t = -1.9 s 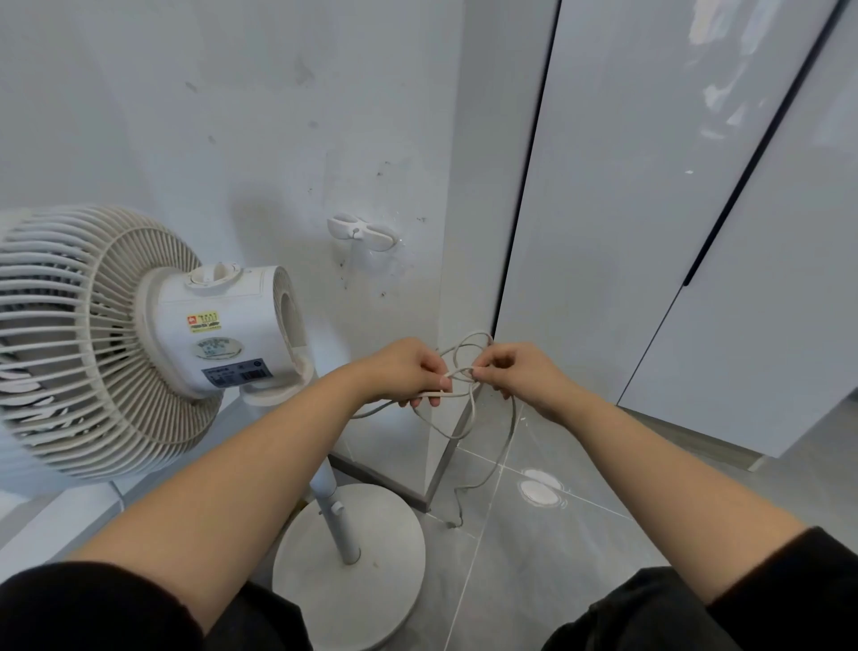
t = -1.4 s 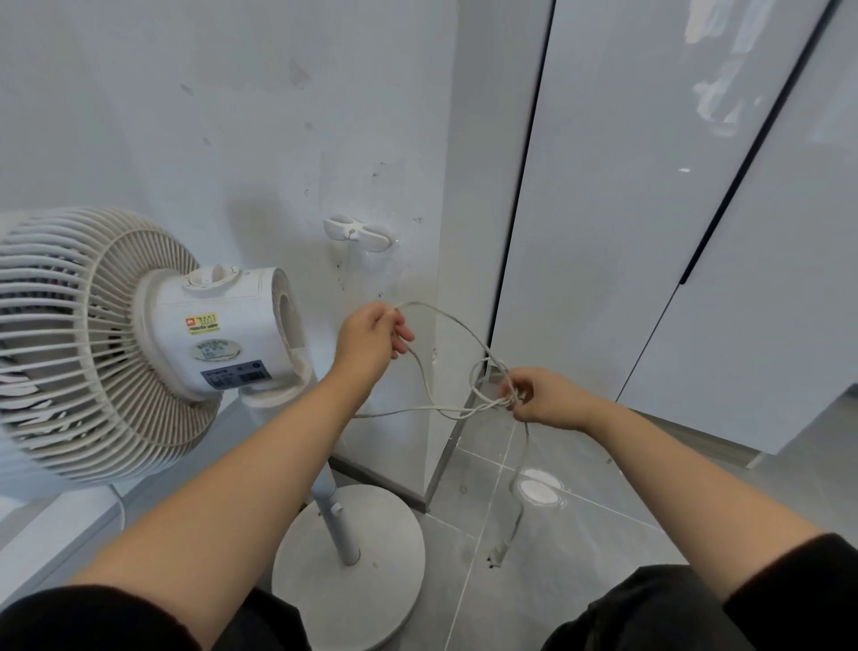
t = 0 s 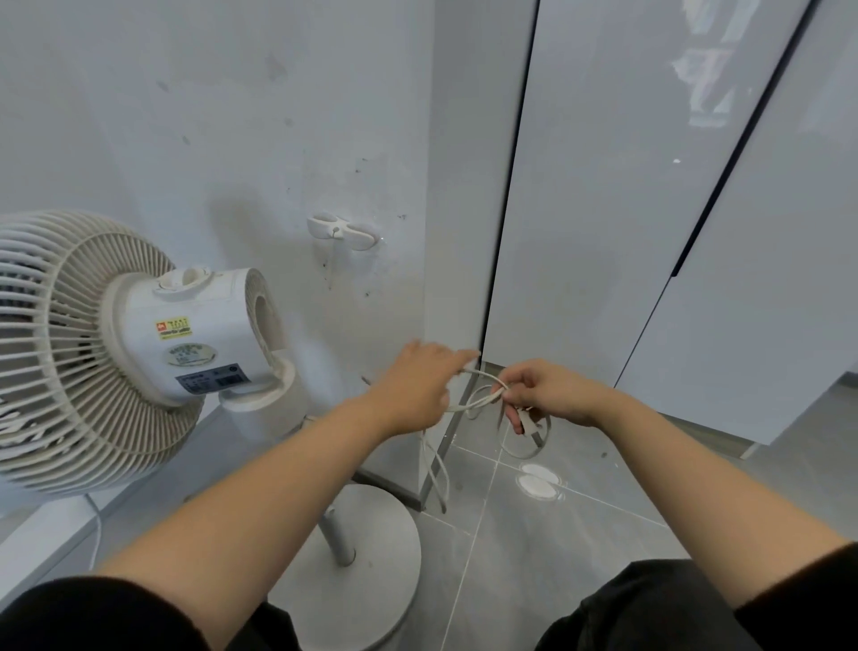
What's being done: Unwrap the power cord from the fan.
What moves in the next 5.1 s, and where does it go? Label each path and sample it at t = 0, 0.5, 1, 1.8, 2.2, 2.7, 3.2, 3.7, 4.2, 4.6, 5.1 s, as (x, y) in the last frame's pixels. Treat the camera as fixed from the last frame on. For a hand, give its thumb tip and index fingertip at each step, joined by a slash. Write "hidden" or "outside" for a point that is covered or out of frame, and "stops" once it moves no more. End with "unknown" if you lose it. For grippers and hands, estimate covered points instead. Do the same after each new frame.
white power cord: (480, 399) (462, 412) (448, 371) (459, 336) (462, 335) (474, 333) (427, 329) (417, 347) (462, 345) (462, 335) (450, 326)
left hand: (442, 384)/(471, 355) (368, 324)/(384, 328) (407, 367)/(402, 394) (430, 336)/(435, 346) (433, 341)/(436, 343) (467, 353)/(441, 327) (420, 333)/(423, 347) (395, 314)/(400, 325) (418, 355)/(412, 359) (458, 378)/(452, 391) (422, 258)/(440, 270)
right hand: (503, 395)/(496, 407) (489, 393)/(498, 408) (483, 342)/(484, 340) (491, 317)/(479, 286) (490, 293)/(495, 315) (489, 282)/(501, 309) (500, 289)/(487, 302) (453, 381)/(462, 407) (467, 267)/(480, 303) (472, 239)/(471, 274) (445, 385)/(457, 403)

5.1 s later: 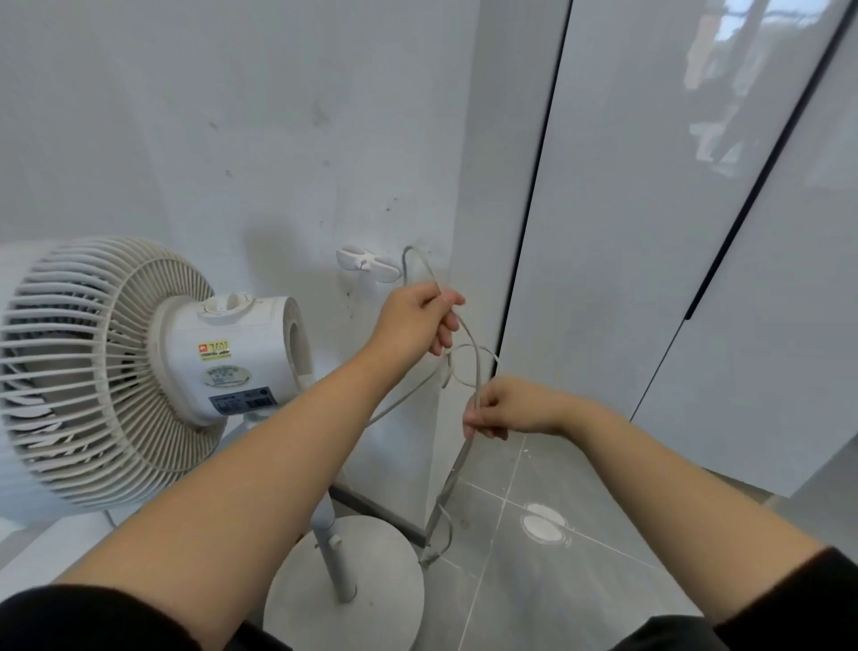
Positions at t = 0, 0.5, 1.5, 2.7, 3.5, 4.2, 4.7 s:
white power cord: (472, 360) (466, 367) (443, 456) (443, 431) (494, 362) (492, 368) (488, 373)
left hand: (448, 293)/(465, 305) (460, 408)/(458, 420) (422, 446)/(412, 447) (366, 355)/(384, 360) (485, 358)/(476, 373) (484, 378)/(480, 378) (453, 352)/(461, 364)
right hand: (464, 418)/(475, 436) (536, 254)/(533, 270) (474, 280)/(456, 277) (454, 422)/(453, 422) (507, 344)/(505, 341) stops

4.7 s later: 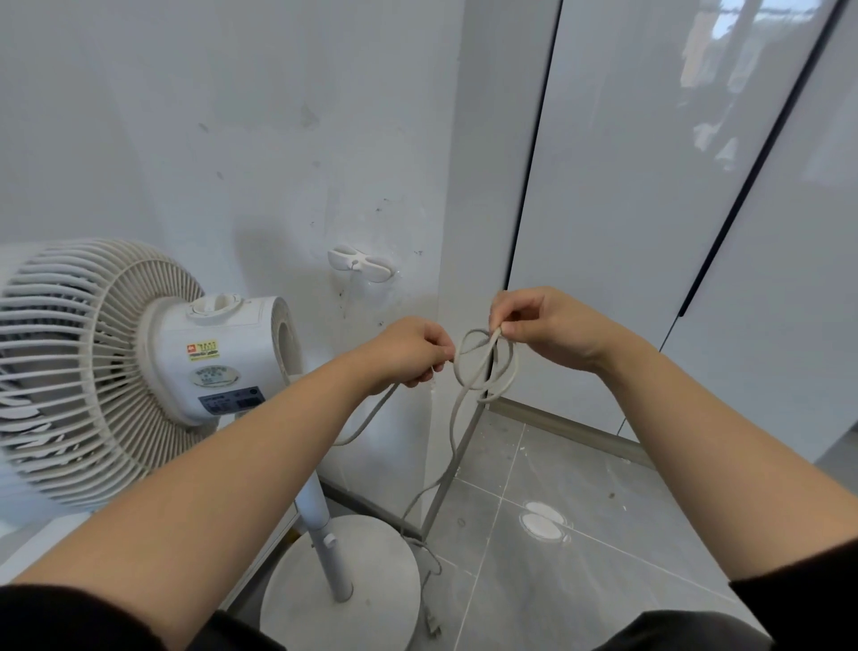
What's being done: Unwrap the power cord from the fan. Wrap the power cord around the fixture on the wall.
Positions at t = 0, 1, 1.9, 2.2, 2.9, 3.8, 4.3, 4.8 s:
white power cord: (477, 372) (464, 348) (442, 369) (436, 372) (437, 378) (489, 327) (453, 343) (480, 235)
left hand: (442, 351)/(450, 363) (429, 303)/(433, 329) (433, 316)/(431, 326) (447, 315)/(440, 331) (426, 310)/(433, 325) (425, 275)/(434, 287) (428, 246)/(437, 263) (403, 246)/(402, 263)
right hand: (493, 337)/(490, 334) (489, 351)/(464, 320) (479, 401)/(452, 373) (457, 395)/(425, 356) (418, 399)/(429, 406) (542, 312)/(522, 320) (494, 381)/(449, 338) (502, 222)/(493, 248)

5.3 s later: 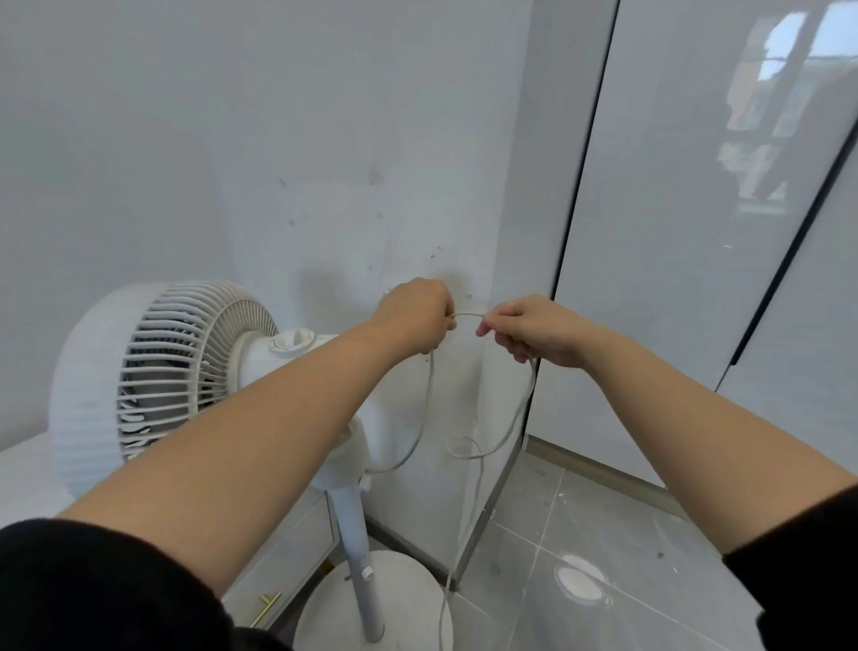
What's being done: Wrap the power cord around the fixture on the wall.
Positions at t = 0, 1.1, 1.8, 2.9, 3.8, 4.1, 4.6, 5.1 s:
white power cord: (472, 315) (439, 306) (437, 281) (417, 283) (421, 291) (420, 290) (422, 294) (442, 311)
white pedestal fan: (235, 389) (252, 445) (187, 378) stops
left hand: (448, 317)/(441, 334) (346, 410)/(326, 375) (414, 322)/(407, 321) (366, 302)/(368, 319) (381, 319)/(384, 325) (383, 319)/(390, 327) (385, 326)/(396, 325) (383, 312)/(391, 318)
right hand: (486, 321)/(480, 335) (457, 303)/(447, 316) (451, 277)/(445, 290) (442, 288)/(442, 295) (455, 318)/(453, 313) (436, 292)/(448, 307) (445, 300)/(447, 307) (488, 355)/(471, 338)

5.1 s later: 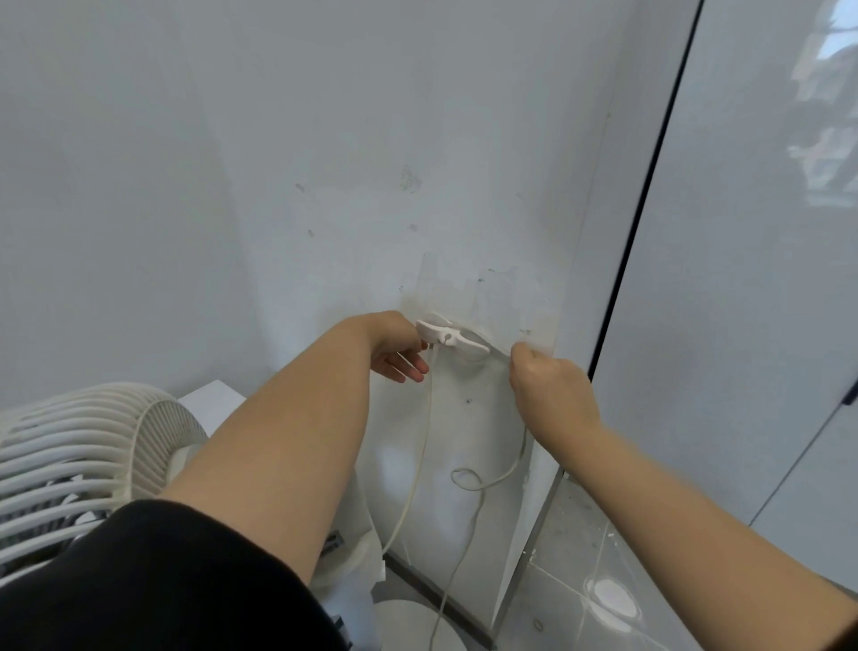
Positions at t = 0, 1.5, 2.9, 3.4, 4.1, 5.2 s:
white power cord: (491, 348) (433, 382) (423, 377) (426, 373) (419, 377) (421, 383)
left hand: (416, 346)/(426, 351) (385, 375)/(402, 369) (376, 316)/(380, 321) (372, 304)/(370, 309) (390, 265)/(393, 284) (416, 299)/(419, 324)
right hand: (549, 406)/(529, 386) (446, 373)/(443, 376) (435, 342)/(436, 344) (468, 356)/(442, 341) (427, 301)/(441, 304) (485, 299)/(489, 325)

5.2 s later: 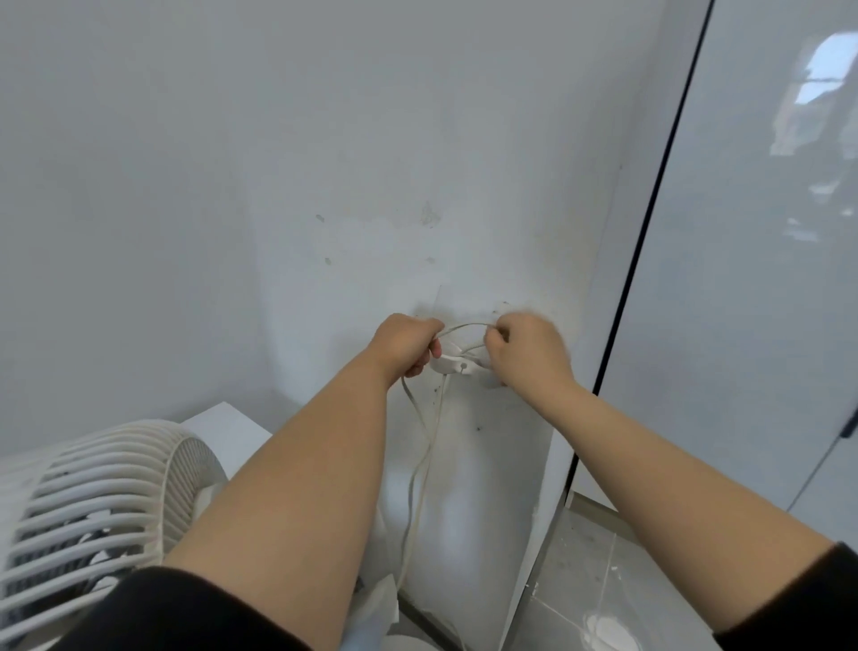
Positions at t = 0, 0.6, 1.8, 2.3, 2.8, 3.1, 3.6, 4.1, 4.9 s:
white power cord: (437, 409) (442, 400) (464, 484) (461, 492) (451, 478) (444, 477) (462, 489) (451, 434) (437, 443)
left hand: (434, 328)/(437, 353) (445, 349)/(447, 366) (442, 349)/(467, 350) (459, 390)/(487, 380) (416, 363)/(422, 370) (409, 384)/(419, 402) (433, 418)/(436, 429) (450, 437)/(448, 451) (462, 405)/(461, 418)
right hand: (500, 330)/(504, 355) (493, 348)/(488, 344) (534, 398)/(535, 415) (517, 408)/(521, 430) (480, 419)/(471, 436) (471, 414)/(462, 426) (492, 403)/(500, 425) (513, 430)/(490, 430) (420, 496)/(428, 500)

